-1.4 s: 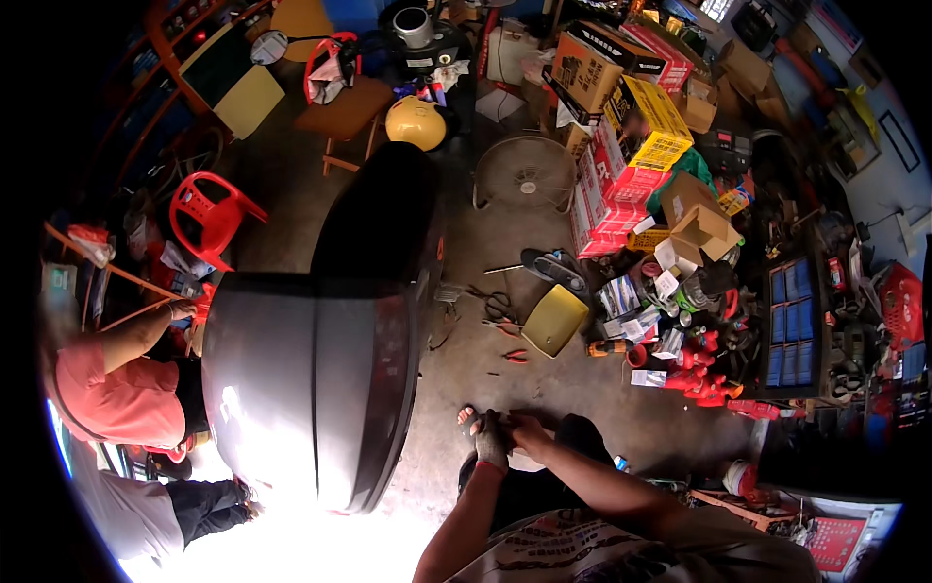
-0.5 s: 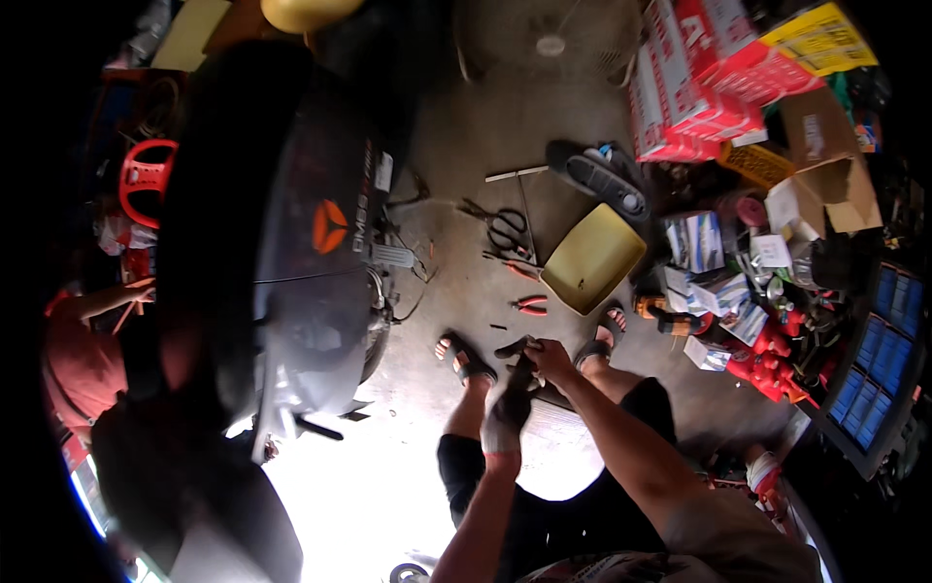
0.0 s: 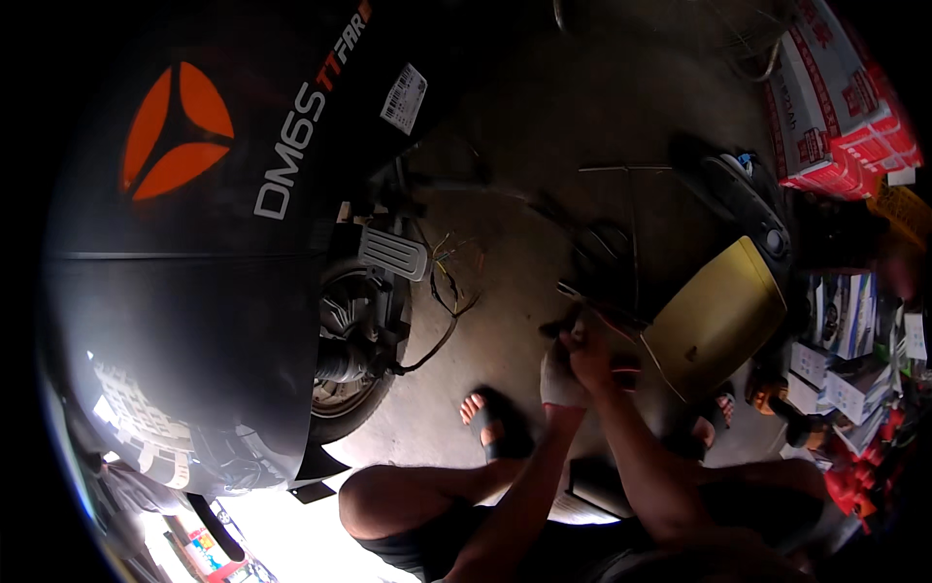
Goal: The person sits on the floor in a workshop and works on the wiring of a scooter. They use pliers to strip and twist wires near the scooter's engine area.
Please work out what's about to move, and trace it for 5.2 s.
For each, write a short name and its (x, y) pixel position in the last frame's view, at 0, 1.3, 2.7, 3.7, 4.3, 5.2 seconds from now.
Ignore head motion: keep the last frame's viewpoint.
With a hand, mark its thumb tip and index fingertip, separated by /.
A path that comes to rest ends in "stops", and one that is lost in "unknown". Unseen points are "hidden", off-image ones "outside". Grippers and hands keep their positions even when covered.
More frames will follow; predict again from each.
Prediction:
black electrical tape roll: hidden hidden hidden (563, 498) (609, 525) (570, 552)
dirty white work glove: (561, 372) (586, 466) (582, 464) (582, 464) (594, 443) (562, 397)
left hand: (574, 349)/(574, 327) (567, 386)/(564, 373) (523, 357)/(516, 342) (488, 353)/(513, 338) (592, 410)/(599, 393) (557, 368)/(560, 363)
right hand: (561, 332)/(572, 333) (596, 392)/(598, 374) (530, 372)/(527, 349) (567, 333)/(574, 318) (599, 315)/(606, 313) (588, 352)/(585, 334)

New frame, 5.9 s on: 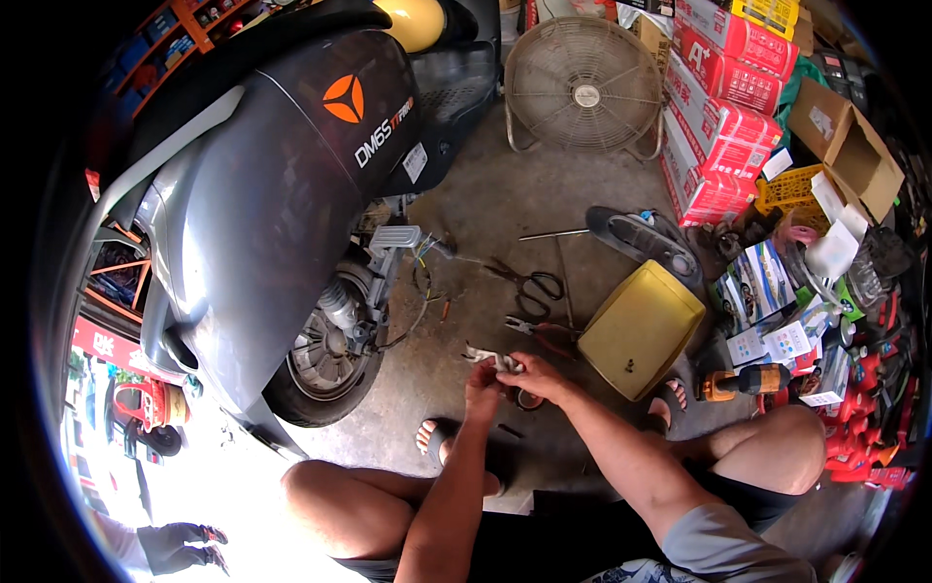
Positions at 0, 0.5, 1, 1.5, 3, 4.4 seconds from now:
black electrical tape roll: (530, 398) (530, 398) (530, 398) (528, 352) (505, 355) (496, 361)
dirty white work glove: (492, 361) (485, 352) (498, 368) (527, 422) stops
left hand: (503, 379)/(497, 360) (472, 353)/(512, 344) (500, 361)/(510, 367) (518, 386)/(515, 384) (505, 355)/(511, 350) (506, 351)/(511, 351)
right hand: (503, 374)/(506, 365) (509, 350)/(509, 333) (516, 366)/(517, 373) (538, 314)/(527, 321) (518, 336)/(514, 331) (519, 335)/(517, 331)

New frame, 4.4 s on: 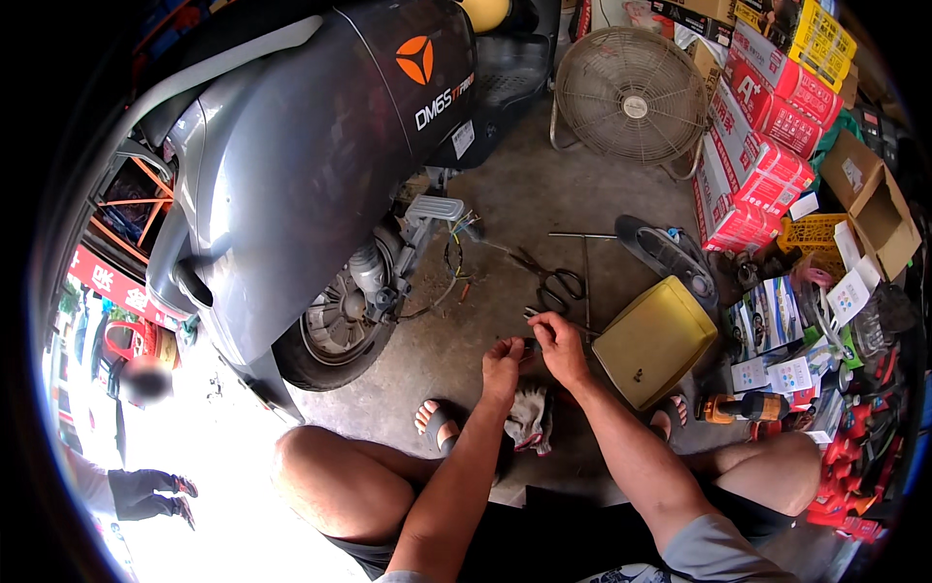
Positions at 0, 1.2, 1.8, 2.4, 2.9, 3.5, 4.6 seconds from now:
black electrical tape roll: (533, 345) (528, 353) (536, 348) (519, 350) (515, 352) (492, 269) (463, 268)
left hand: (520, 341)/(524, 341) (518, 343)/(522, 344) (524, 338)/(521, 341) (508, 344)/(501, 345) (509, 348)/(499, 346) (456, 284)/(449, 280) (450, 279)/(448, 271)
right hand: (538, 327)/(536, 323) (531, 333)/(528, 327) (535, 331)/(534, 325) (528, 353)/(521, 339) (520, 353)/(519, 338) (488, 276)/(487, 274) (464, 267)/(465, 269)

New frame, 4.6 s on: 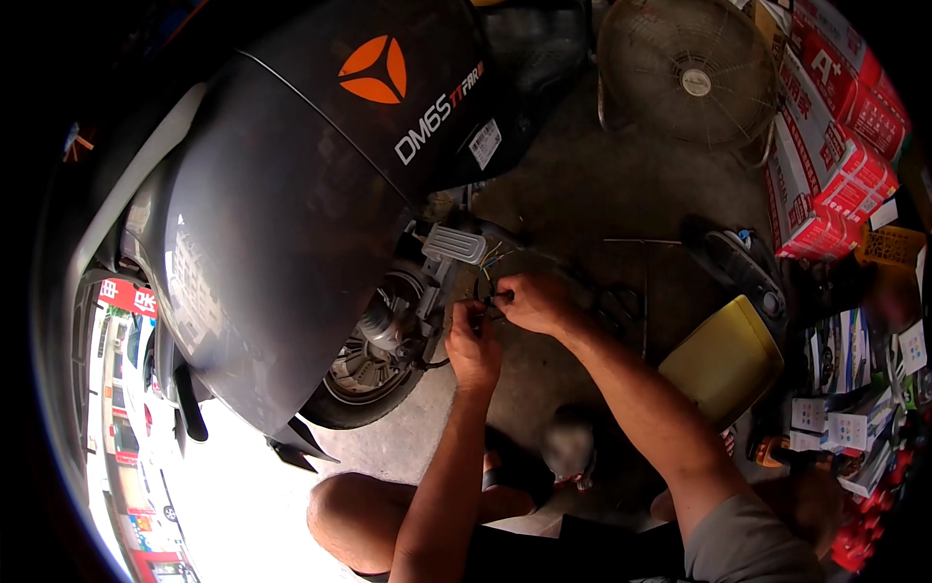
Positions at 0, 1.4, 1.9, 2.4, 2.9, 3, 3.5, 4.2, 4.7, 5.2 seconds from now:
black electrical tape roll: (498, 303) (523, 297) (582, 294) (597, 298) (600, 298) (598, 299) (596, 303) (613, 310) (727, 360) (739, 371)
strip of black tape: hidden hidden (534, 300) (544, 299) (540, 299) (539, 301) (533, 301) (527, 292) (531, 297) (515, 300)
left hand: (483, 318)/(480, 308) (498, 301)/(489, 302) (496, 301)/(488, 303) (497, 300)/(487, 302) (492, 306)/(484, 301) (492, 308)/(483, 300) (572, 303)/(572, 306) (573, 288)/(566, 298) (577, 298)/(573, 307) (570, 304)/(572, 298)
right hand: (499, 300)/(502, 300) (529, 308)/(520, 292) (575, 305)/(574, 290) (591, 302)/(589, 295) (593, 299)/(589, 296) (592, 301)/(588, 296) (585, 304)/(584, 301) (622, 288)/(619, 290) (725, 353)/(731, 343) (555, 296)/(551, 296)

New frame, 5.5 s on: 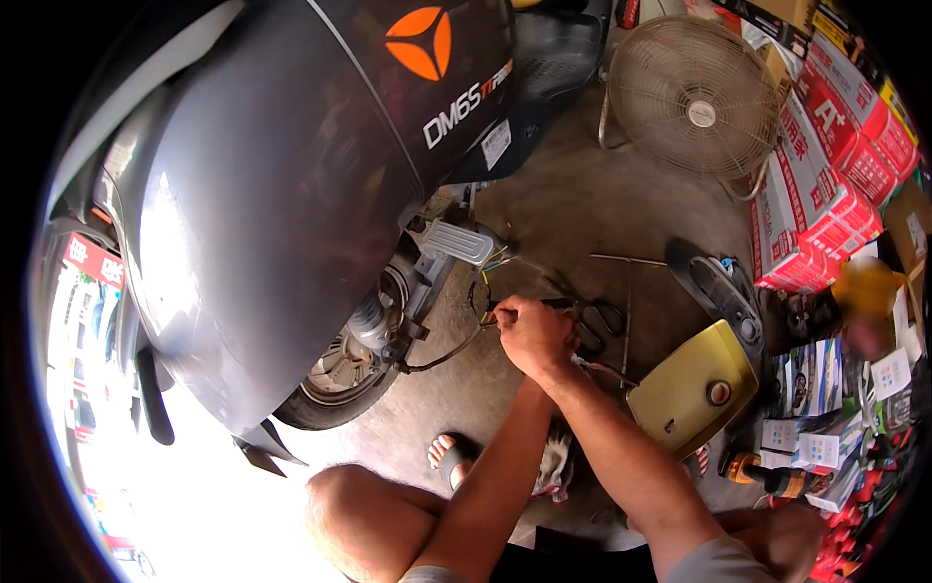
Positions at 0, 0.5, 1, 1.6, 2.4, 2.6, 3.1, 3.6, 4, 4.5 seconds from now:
black cable with colored wires: (485, 312) (483, 310) (492, 309) (488, 303) (469, 297) (463, 298) (467, 299) (456, 296) stops
strip of black tape: (555, 303) (554, 300) (526, 312) (489, 329) (477, 302) (477, 299) (479, 300) (473, 302) stops
left hand: (558, 318)/(559, 311) (570, 316)/(561, 307) (551, 344)/(548, 335) (492, 357)/(488, 354) (466, 309)/(460, 299) (462, 309)/(455, 298) (474, 294)/(462, 297) (460, 294)/(454, 295) (456, 294)/(448, 292) (461, 294)/(452, 283)
right hand: (511, 318)/(508, 320) (491, 308)/(500, 313) (492, 303)/(497, 307) (488, 302)/(490, 303) (481, 305)/(480, 303) (481, 306)/(477, 300) (488, 306)/(476, 289) (505, 298)/(503, 290) (475, 311)/(470, 311) (478, 318)/(475, 314)

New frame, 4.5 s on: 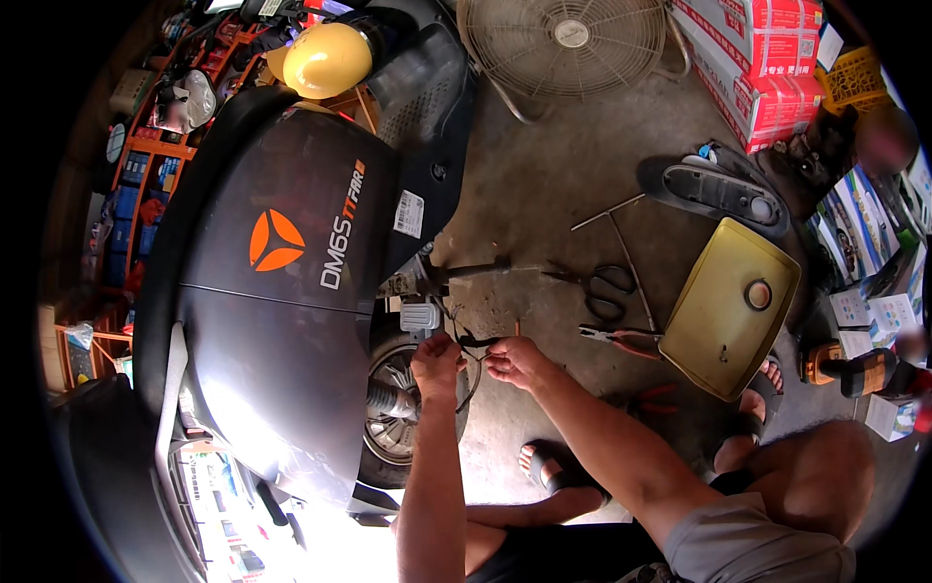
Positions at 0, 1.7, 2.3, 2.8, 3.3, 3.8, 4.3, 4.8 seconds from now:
left hand: (457, 343)/(448, 337) (452, 348)/(448, 338) (458, 339)/(451, 345) (464, 340)/(453, 341) (456, 338)/(451, 336) (443, 351)/(439, 347) (468, 345)/(472, 341) (470, 341)/(477, 338)
right hand: (489, 349)/(486, 346) (469, 340)/(469, 337) (474, 341)/(467, 331) (479, 335)/(476, 329) (469, 343)/(476, 331) (485, 329)/(487, 332) (486, 330)/(484, 331) (493, 328)/(489, 329)

